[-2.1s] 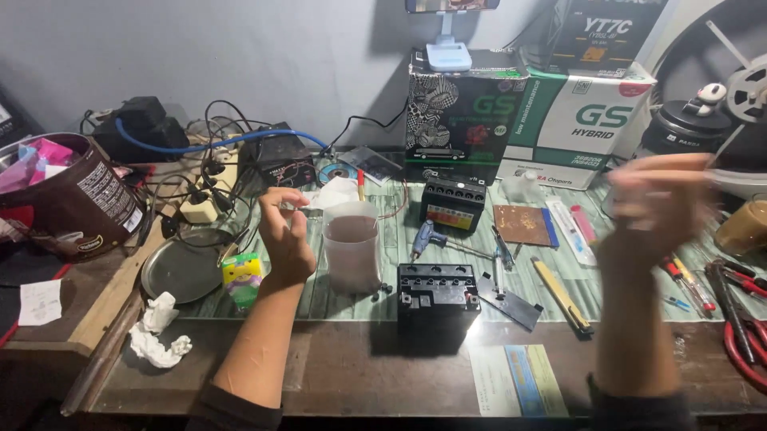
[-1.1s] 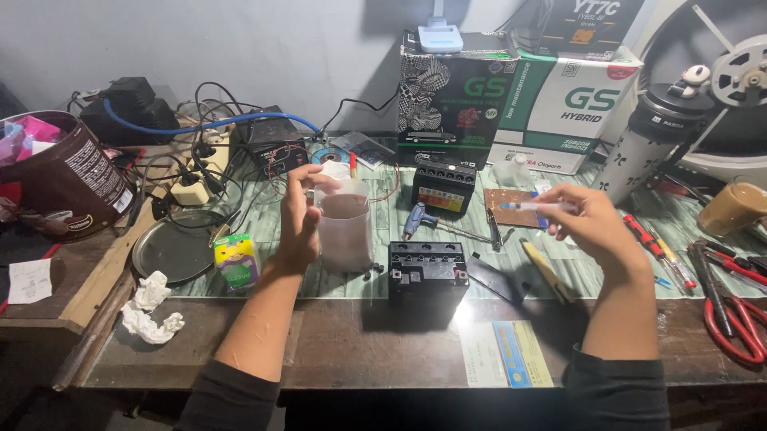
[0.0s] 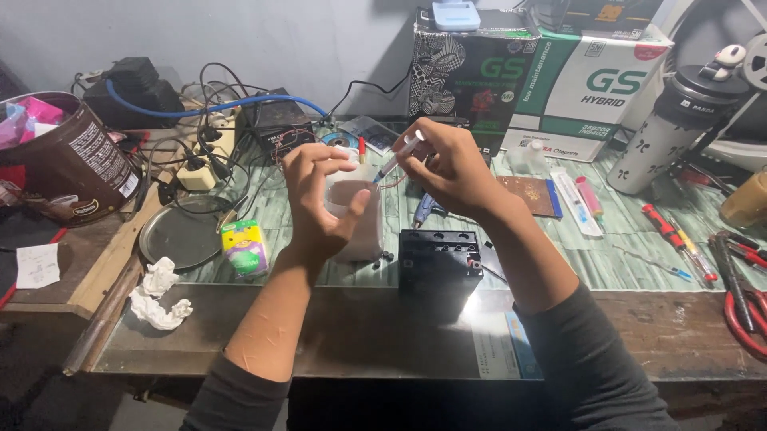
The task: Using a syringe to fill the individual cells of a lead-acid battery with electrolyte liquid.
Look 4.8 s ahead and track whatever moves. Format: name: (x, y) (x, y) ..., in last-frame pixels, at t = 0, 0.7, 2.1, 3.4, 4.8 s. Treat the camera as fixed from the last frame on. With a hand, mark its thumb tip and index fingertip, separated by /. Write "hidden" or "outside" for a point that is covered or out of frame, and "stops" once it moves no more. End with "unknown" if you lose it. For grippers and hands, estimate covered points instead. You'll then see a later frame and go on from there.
clear plastic syringe with blue needle hub: (401, 154) (382, 175) (382, 178) (386, 172) (386, 172)
left hand: (370, 190)/(353, 175) (388, 188)/(379, 178) stops
right hand: (402, 158)/(399, 151) (390, 159)/(408, 168) (393, 153)/(399, 172) (396, 144)/(405, 164) (402, 147)/(405, 165)

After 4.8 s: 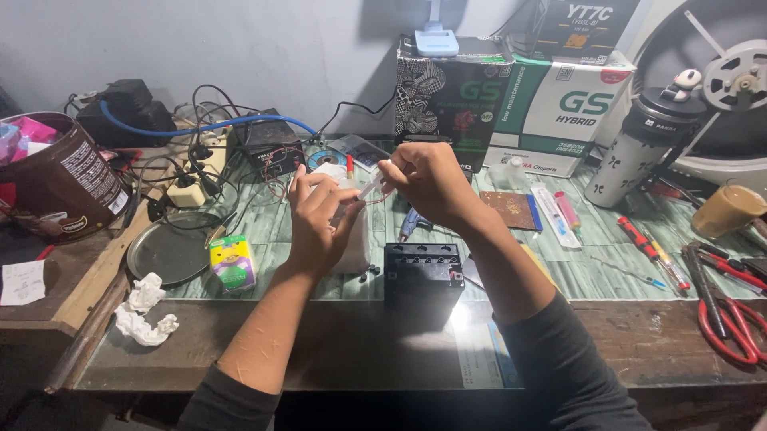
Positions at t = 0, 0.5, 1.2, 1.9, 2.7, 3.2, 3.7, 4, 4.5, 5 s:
clear plastic syringe with blue needle hub: (370, 188) (370, 189) (372, 187) (370, 190) (373, 190) (374, 191) (374, 189) (375, 192) (451, 139) (543, 171)
left hand: (368, 202)/(360, 197) (368, 202)/(360, 197) (368, 203)/(359, 198) (370, 205)/(364, 197) (370, 204)/(363, 199) (370, 203)/(363, 198) (369, 203)/(364, 197) (370, 202)/(364, 197) (340, 204)/(338, 180) (340, 202)/(339, 186)
right hand: (385, 164)/(388, 181) (383, 164)/(388, 181) (384, 164)/(390, 183) (381, 176)/(391, 183) (388, 148)/(374, 178) (385, 155)/(370, 188) (381, 156)/(368, 190) (383, 156)/(368, 190) (500, 95)/(451, 131) (556, 153)/(542, 161)

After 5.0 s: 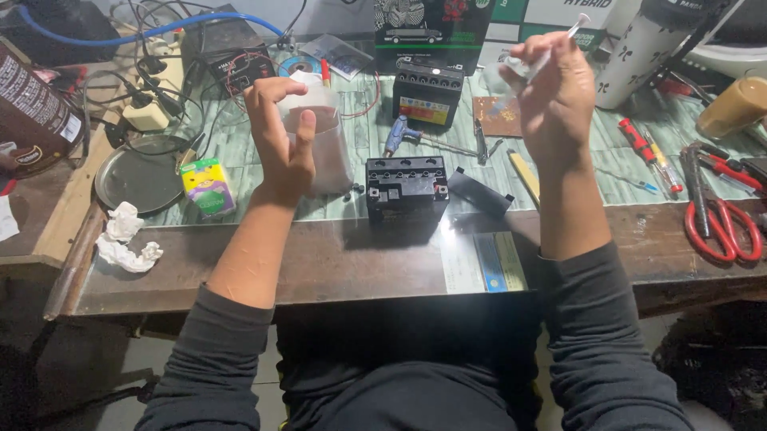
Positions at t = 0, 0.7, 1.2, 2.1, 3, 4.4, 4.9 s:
clear plastic syringe with blue needle hub: (539, 65) (508, 112) (490, 114) (471, 131) (470, 131) (497, 119) (493, 121)
left hand: (305, 114)/(303, 96) (303, 112)/(303, 98) (318, 123)/(285, 81) (335, 113)/(266, 76) (334, 114)/(269, 77) stops
right hand: (555, 40)/(538, 53) (547, 80)/(511, 132) (525, 82)/(487, 135) (504, 92)/(468, 145) (492, 96)/(479, 144) (516, 87)/(504, 131) (500, 97)/(499, 134)

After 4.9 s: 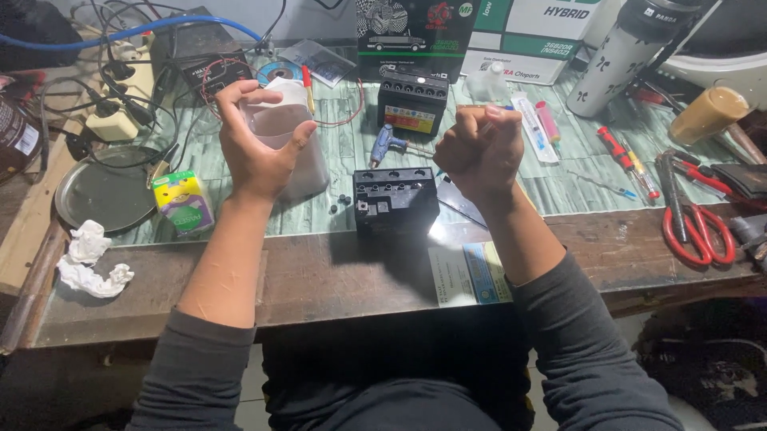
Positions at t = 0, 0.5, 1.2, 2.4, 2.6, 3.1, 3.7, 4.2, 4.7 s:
clear plastic syringe with blue needle hub: (482, 132) (483, 129) (477, 114) (298, 92) (311, 95) (316, 106) (319, 112) (317, 111) (309, 114)
left hand: (316, 122)/(252, 85) (318, 123)/(253, 86) (317, 130)/(257, 89) (326, 97)/(306, 90) (321, 95)/(305, 95) (328, 107)/(322, 89) (321, 110)/(313, 113) (320, 113)/(306, 117) (319, 108)/(304, 115)
right hand: (489, 108)/(488, 145) (484, 111)/(479, 130) (516, 82)/(503, 101) (305, 90)/(323, 80) (311, 98)/(318, 89) (337, 102)/(347, 107) (325, 113)/(336, 110) (320, 113)/(341, 112) (317, 107)/(344, 107)

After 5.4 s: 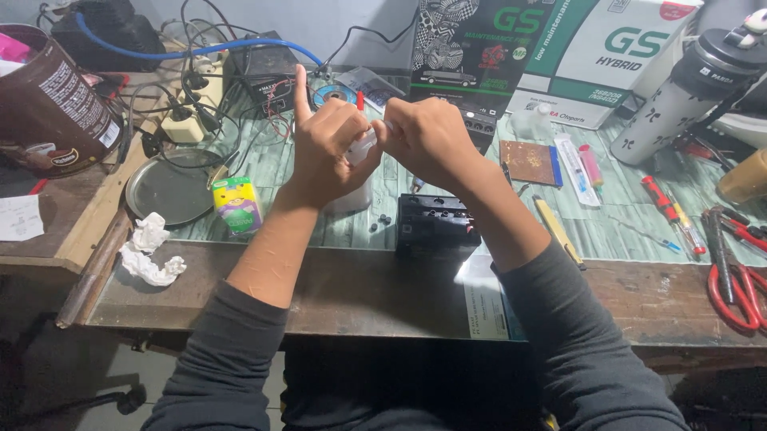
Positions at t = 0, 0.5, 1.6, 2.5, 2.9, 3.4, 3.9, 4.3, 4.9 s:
clear plastic syringe with blue needle hub: (369, 139) (370, 138) (383, 129) (425, 136) (431, 133) (418, 146) (412, 170) (418, 154) (423, 154)
left hand: (381, 127)/(363, 142) (384, 128)/(364, 140) (398, 145)/(373, 122) (309, 115)/(325, 110) stops
right hand: (380, 125)/(409, 134) (382, 122)/(412, 132) (382, 130)/(387, 119) (437, 93)/(426, 135) (441, 90)/(440, 139) (419, 106)/(419, 149) (419, 121)/(406, 189) (428, 106)/(419, 164) (429, 110)/(430, 156)

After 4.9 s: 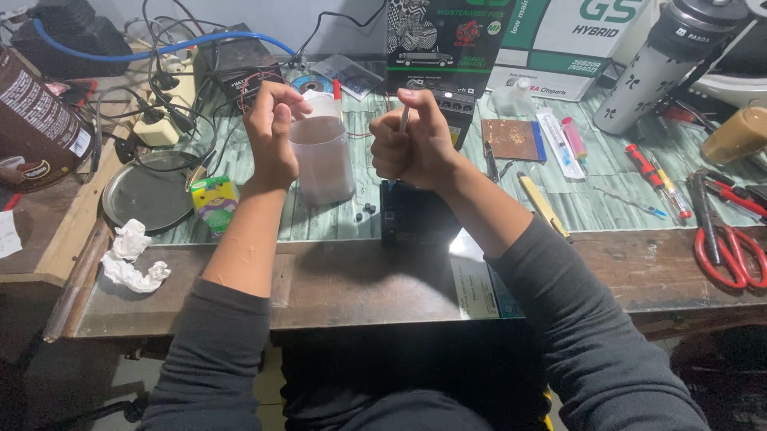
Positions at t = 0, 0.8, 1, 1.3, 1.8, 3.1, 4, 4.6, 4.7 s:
clear plastic syringe with blue needle hub: (400, 139) (399, 138) (398, 139) (400, 137) (399, 140) hidden (379, 65) (342, 119) (343, 118)
left hand: (280, 108)/(300, 103) (282, 108)/(300, 104) (282, 107)/(301, 103) (283, 106)/(301, 104) (284, 107)/(301, 105) (284, 109)/(302, 106) (317, 127)/(302, 118) (361, 116)/(338, 111) (363, 115)/(339, 112)
right hand: (402, 92)/(408, 140) (395, 103)/(406, 145) (393, 103)/(405, 145) (394, 103)/(406, 144) (394, 109)/(406, 145) (388, 128)/(393, 136) (387, 78)/(379, 56) (347, 116)/(341, 104) (352, 115)/(345, 101)

